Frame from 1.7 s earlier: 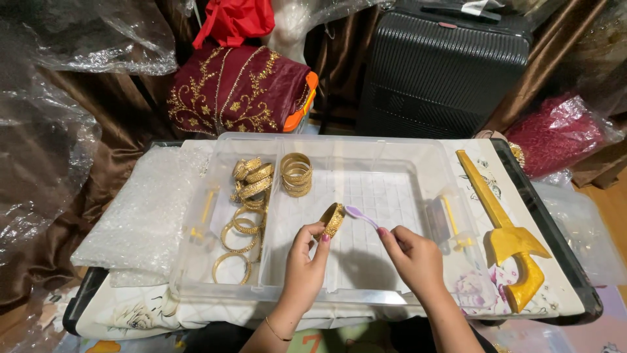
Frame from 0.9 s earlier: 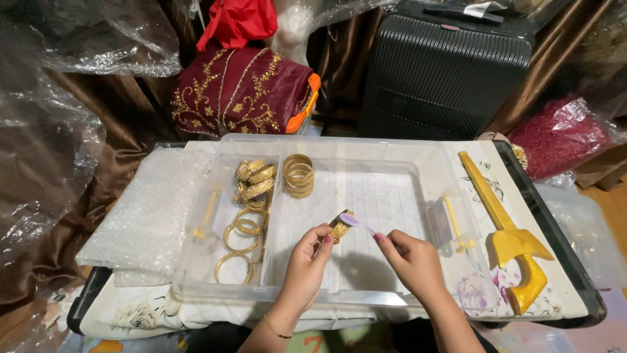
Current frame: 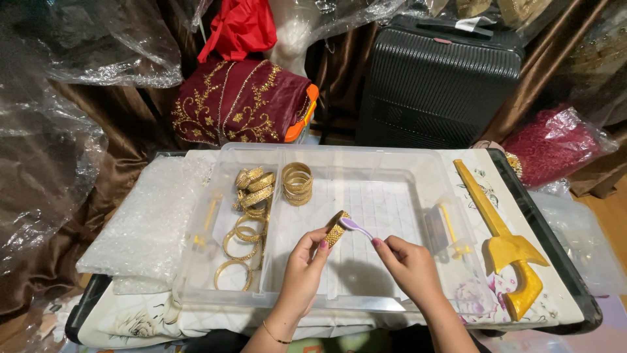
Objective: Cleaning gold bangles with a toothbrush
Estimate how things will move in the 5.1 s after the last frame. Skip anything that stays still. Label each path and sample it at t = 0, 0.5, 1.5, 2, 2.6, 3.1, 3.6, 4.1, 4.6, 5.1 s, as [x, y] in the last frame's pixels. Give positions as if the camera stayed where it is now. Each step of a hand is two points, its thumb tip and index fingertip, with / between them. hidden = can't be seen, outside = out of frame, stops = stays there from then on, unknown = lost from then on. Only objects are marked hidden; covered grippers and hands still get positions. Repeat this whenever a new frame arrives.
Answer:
purple toothbrush: [368, 234] [361, 246] [373, 232] [364, 243] [361, 243] [364, 239] [365, 240] [365, 240] [365, 243] [362, 248]
left hand: [327, 245]/[335, 233] [334, 248]/[337, 246] [333, 250]/[339, 242] [335, 250]/[336, 245] [333, 248]/[333, 249] [330, 244]/[330, 248] [329, 245]/[334, 236] [334, 246]/[337, 245] [334, 249]/[336, 249] [333, 252]/[338, 245]

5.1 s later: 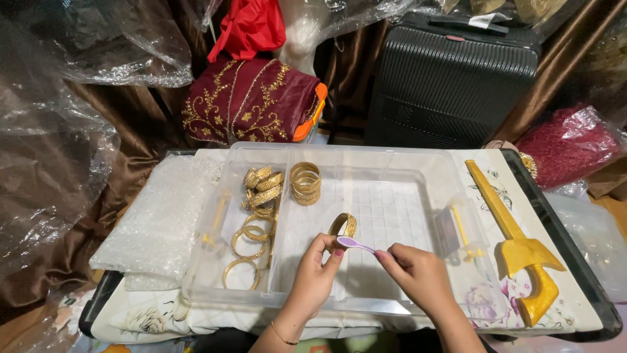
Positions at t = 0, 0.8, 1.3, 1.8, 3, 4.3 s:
purple toothbrush: [369, 249] [370, 247] [369, 246] [371, 244] [375, 238] [371, 242]

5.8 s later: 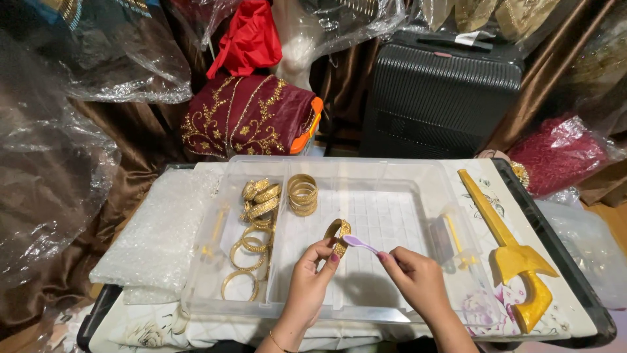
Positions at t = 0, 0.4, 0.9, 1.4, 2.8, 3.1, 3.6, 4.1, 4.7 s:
left hand: [339, 258]/[339, 261] [338, 259]/[338, 258] [337, 258]/[338, 260] [338, 258]/[341, 261] [337, 258]/[341, 248] [335, 255]/[343, 251] [337, 258]/[342, 248] stops

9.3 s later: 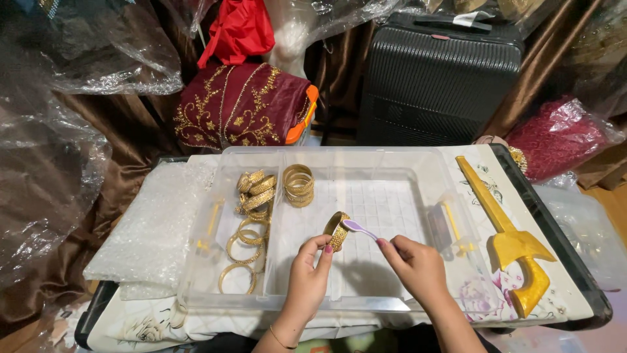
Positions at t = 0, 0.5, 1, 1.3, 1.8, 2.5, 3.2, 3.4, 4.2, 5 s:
purple toothbrush: [372, 234] [369, 241] [380, 231] [373, 239] [370, 238] [374, 235] [367, 240] [365, 245] [372, 236] [366, 246]

